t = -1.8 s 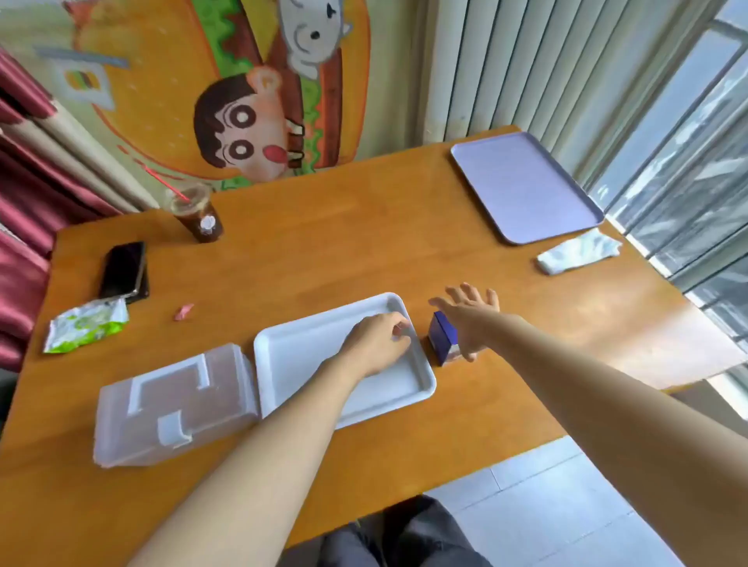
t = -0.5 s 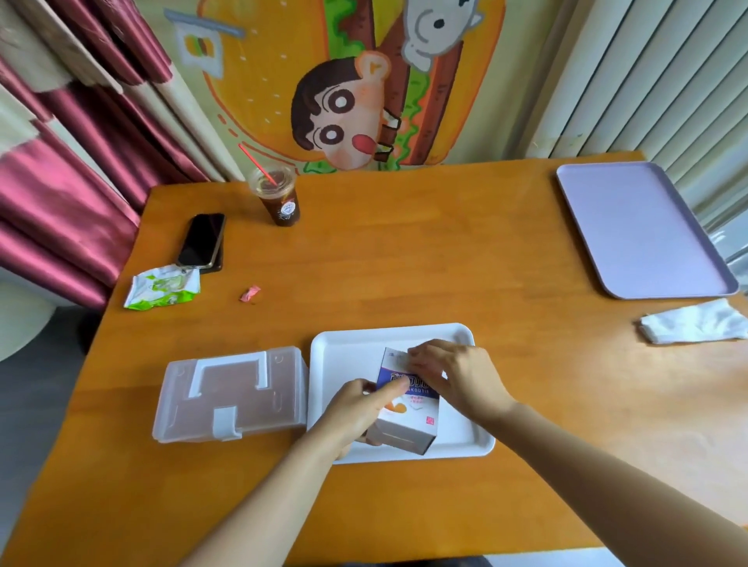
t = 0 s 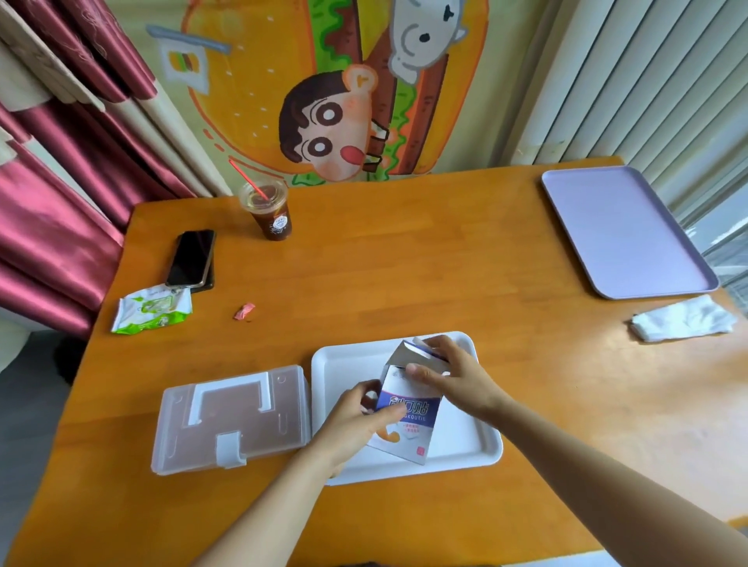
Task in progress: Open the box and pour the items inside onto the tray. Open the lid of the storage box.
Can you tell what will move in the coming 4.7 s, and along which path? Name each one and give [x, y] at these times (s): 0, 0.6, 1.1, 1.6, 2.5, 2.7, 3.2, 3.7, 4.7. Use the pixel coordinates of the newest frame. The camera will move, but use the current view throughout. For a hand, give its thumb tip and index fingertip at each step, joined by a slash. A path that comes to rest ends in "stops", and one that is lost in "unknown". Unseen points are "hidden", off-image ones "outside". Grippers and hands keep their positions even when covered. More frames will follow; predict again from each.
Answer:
purple and white bandage carton: [409, 403] [422, 408] [431, 390] [436, 421] [365, 380] [353, 371] [447, 364] [539, 361] [539, 361]
stack of wrapped adhesive bandages: hidden hidden [434, 379] [439, 384] [431, 376] [426, 399] [439, 417] [437, 398] [416, 412]
left hand: [406, 398]/[397, 384] [421, 430]/[407, 382] [399, 371]/[424, 385] [439, 387]/[436, 385] [366, 402]/[336, 372] [357, 399]/[323, 371] [434, 400]/[414, 348] [412, 404]/[409, 369] [340, 441]/[349, 436]
right hand: [409, 362]/[416, 353] [436, 369]/[458, 355] [478, 383]/[473, 355] [432, 391]/[426, 374] [461, 377]/[459, 385] [459, 388]/[451, 388] [472, 347]/[468, 371] [571, 383]/[559, 387] [324, 403]/[305, 368]

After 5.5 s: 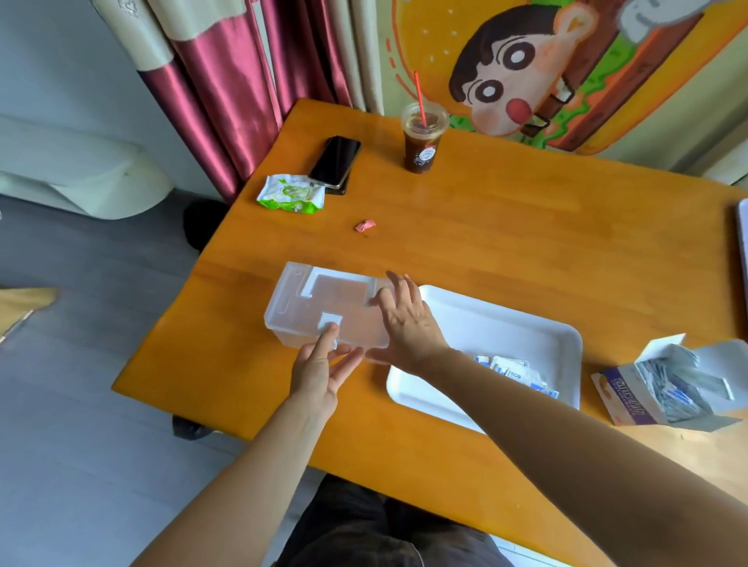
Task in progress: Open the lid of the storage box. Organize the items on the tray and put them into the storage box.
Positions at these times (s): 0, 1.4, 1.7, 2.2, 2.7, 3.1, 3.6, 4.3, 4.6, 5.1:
stack of wrapped adhesive bandages: [514, 374] [514, 374] [514, 374] [521, 353] [498, 351] [501, 347] [535, 349] [544, 352] [538, 351] [525, 346]
left hand: [343, 325]/[337, 329] [433, 390]/[429, 401] [455, 370]/[456, 357] [485, 349]/[476, 327] [492, 351]/[498, 345] [493, 349]/[499, 342] [487, 347]/[505, 345] [489, 343]/[491, 342] [489, 341]/[486, 341] [500, 341]/[508, 340]
right hand: [365, 353]/[377, 301] [483, 343]/[470, 335] [503, 387]/[517, 370] [514, 376]/[522, 373] [499, 363]/[498, 372] [498, 355]/[494, 364] [524, 346]/[515, 350] [529, 352]/[516, 353] [525, 352]/[520, 352] [512, 350]/[508, 346]

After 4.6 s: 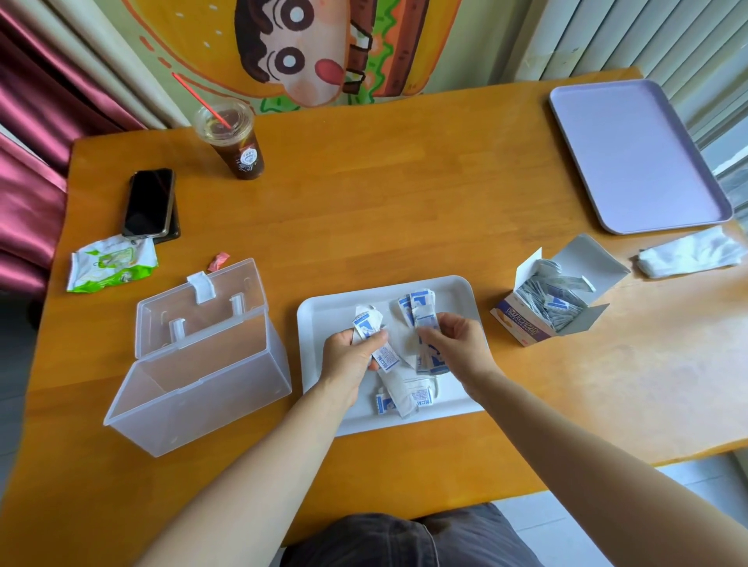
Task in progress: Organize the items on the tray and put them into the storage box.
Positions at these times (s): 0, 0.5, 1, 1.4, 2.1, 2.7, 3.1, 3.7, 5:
stack of wrapped adhesive bandages: [424, 331] [409, 335] [405, 345] [428, 327] [417, 337] [407, 335] [383, 313] [392, 335] [380, 312]
left hand: [386, 331]/[383, 333] [393, 330]/[400, 326] [386, 327]/[405, 331] [376, 330]/[390, 328] [392, 341]/[392, 339] [403, 334]/[411, 332] [372, 322]/[362, 297] [385, 346]/[384, 325] [361, 313]/[366, 306]
right hand: [422, 328]/[417, 329] [408, 333]/[403, 330] [402, 346]/[402, 357] [419, 324]/[418, 329] [415, 337]/[408, 337] [404, 334]/[405, 343] [413, 316]/[409, 316] [406, 339]/[404, 329] [389, 316]/[392, 310]

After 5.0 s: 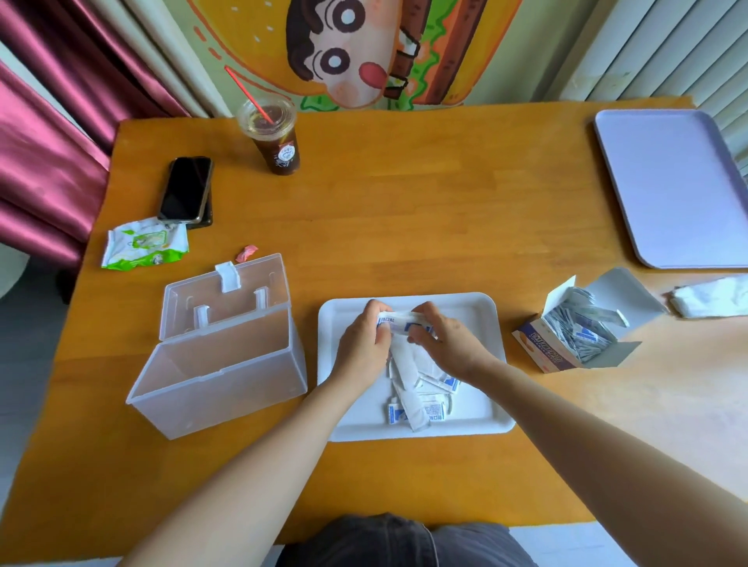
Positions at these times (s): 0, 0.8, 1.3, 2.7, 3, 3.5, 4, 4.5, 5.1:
clear plastic storage box: [221, 360] [221, 360] [247, 377] [251, 379] [249, 387] [227, 385] stops
stack of wrapped adhesive bandages: [402, 323] [267, 379] [248, 412] [215, 438] stops
stack of wrapped adhesive bandages: [425, 368] [425, 368] [425, 368] [425, 368] [425, 368] [425, 368] [425, 368] [445, 352] [472, 312]
left hand: [384, 321]/[389, 315] [277, 421]/[277, 396] [166, 429]/[152, 409] [168, 435]/[161, 418] [162, 440]/[154, 424] [302, 381]/[314, 374] [388, 385]/[419, 361] [381, 348]/[379, 351] [425, 344]/[429, 343]
right hand: [411, 327]/[414, 321] [284, 375]/[285, 378] [255, 394]/[260, 379] [219, 423]/[215, 419] [200, 420]/[194, 419] [366, 340]/[347, 348] [439, 383]/[438, 353] [441, 366]/[441, 331] [453, 321]/[453, 321]

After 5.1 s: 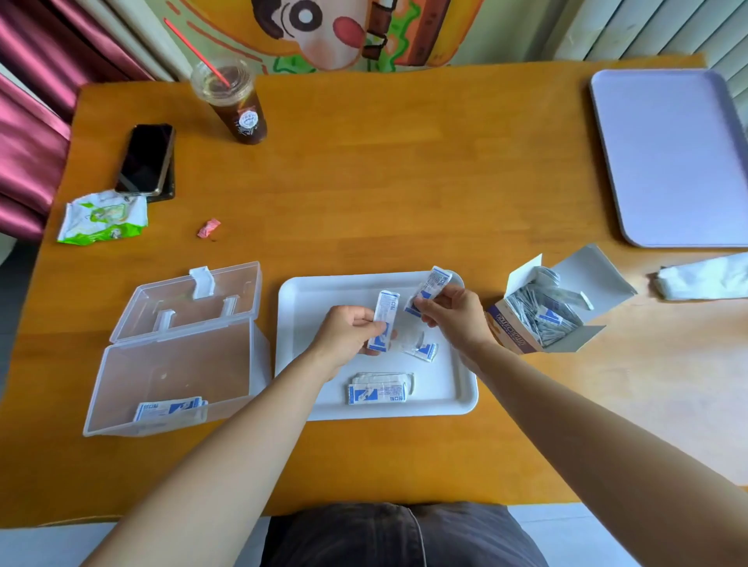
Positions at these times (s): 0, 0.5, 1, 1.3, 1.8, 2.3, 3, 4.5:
stack of wrapped adhesive bandages: [429, 292] [421, 321] [439, 319] [427, 325] [418, 327] [433, 315] [440, 296] [469, 340]
left hand: [383, 324]/[388, 323] [417, 340]/[402, 315] [384, 328]/[385, 330] [381, 325]/[378, 333] [406, 334]/[408, 328] [374, 326]/[367, 320] [405, 330]/[395, 320] [411, 355]/[409, 352]
right hand: [413, 301]/[413, 301] [415, 330]/[416, 339] [432, 327]/[438, 333] [418, 335]/[422, 340] [412, 334]/[411, 335] [423, 318]/[421, 315] [429, 303]/[428, 296] [456, 344]/[449, 334]

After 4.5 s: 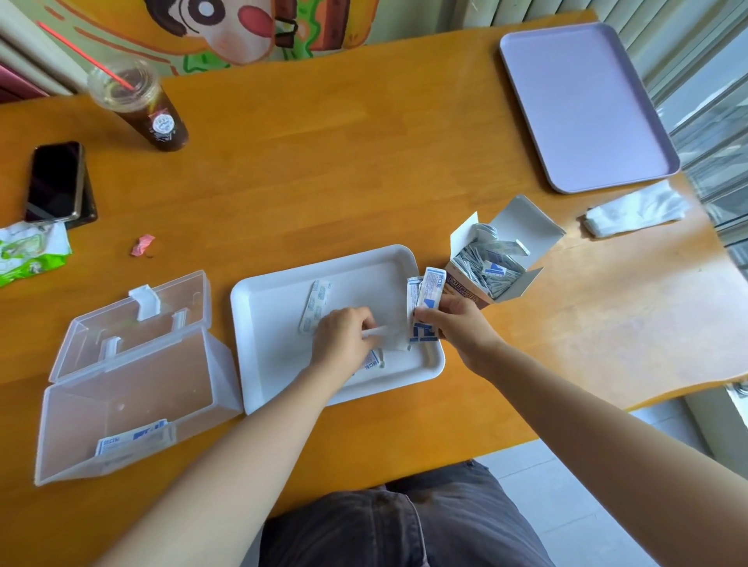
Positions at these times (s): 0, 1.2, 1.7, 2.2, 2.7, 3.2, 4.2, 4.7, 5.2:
stack of wrapped adhesive bandages: [425, 306] [437, 317] [410, 319] [405, 317] [406, 327] [374, 335] [349, 328] [365, 318] [363, 320]
small pile of wrapped bandages: [372, 359] [372, 359] [372, 359] [352, 373] [329, 349] [337, 369] [294, 339] [284, 348] [288, 371]
left hand: [376, 333]/[373, 331] [377, 340]/[375, 322] [383, 326]/[384, 326] [348, 366]/[340, 342] [337, 350]/[332, 345] [363, 352]/[369, 340] [328, 334]/[327, 322] [309, 340]/[322, 331] [303, 324]/[327, 350]
right hand: [415, 313]/[407, 306] [430, 321]/[427, 310] [408, 327]/[401, 314] [400, 322]/[397, 316] [396, 333]/[393, 328] [370, 341]/[363, 338] [340, 335]/[333, 331] [352, 321]/[348, 316] [351, 324]/[342, 322]

